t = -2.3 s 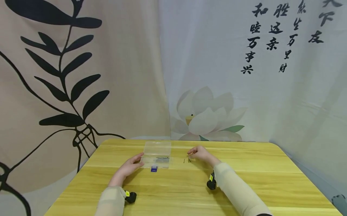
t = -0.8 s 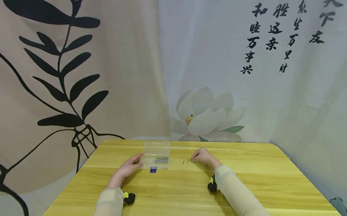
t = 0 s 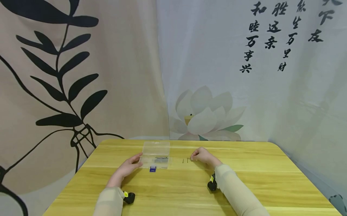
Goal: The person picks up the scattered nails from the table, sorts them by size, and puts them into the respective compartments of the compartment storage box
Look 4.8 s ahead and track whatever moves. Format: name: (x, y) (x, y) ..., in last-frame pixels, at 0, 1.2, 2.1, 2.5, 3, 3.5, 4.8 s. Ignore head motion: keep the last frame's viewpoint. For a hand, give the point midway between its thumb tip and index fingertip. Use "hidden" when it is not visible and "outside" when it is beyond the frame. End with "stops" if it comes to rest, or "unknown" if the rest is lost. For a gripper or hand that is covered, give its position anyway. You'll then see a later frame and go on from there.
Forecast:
small dark nail: (191, 160) (191, 146) (186, 149) (179, 155) (168, 158) (165, 160) hidden
right hand: (188, 159) (188, 144) (184, 148) (176, 154) (166, 159) (163, 161) (184, 158)

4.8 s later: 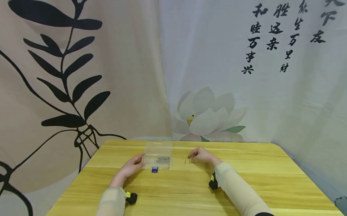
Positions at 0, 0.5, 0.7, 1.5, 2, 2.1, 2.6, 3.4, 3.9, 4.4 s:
small dark nail: (189, 161) (189, 162) (190, 162) (189, 158) (191, 154) (191, 154) (185, 153) (171, 154) (165, 157) (162, 160)
right hand: (186, 159) (187, 161) (187, 161) (187, 157) (189, 155) (188, 155) (182, 152) (167, 153) (162, 157) (160, 160)

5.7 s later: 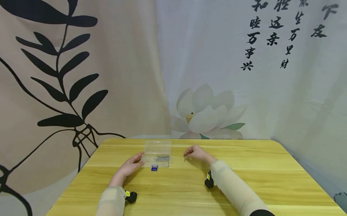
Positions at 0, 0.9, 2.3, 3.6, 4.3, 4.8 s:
small dark nail: (184, 160) (184, 160) (184, 156) (178, 156) (167, 157) (165, 159)
right hand: (181, 156) (182, 160) (183, 156) (176, 154) (163, 157) (162, 160)

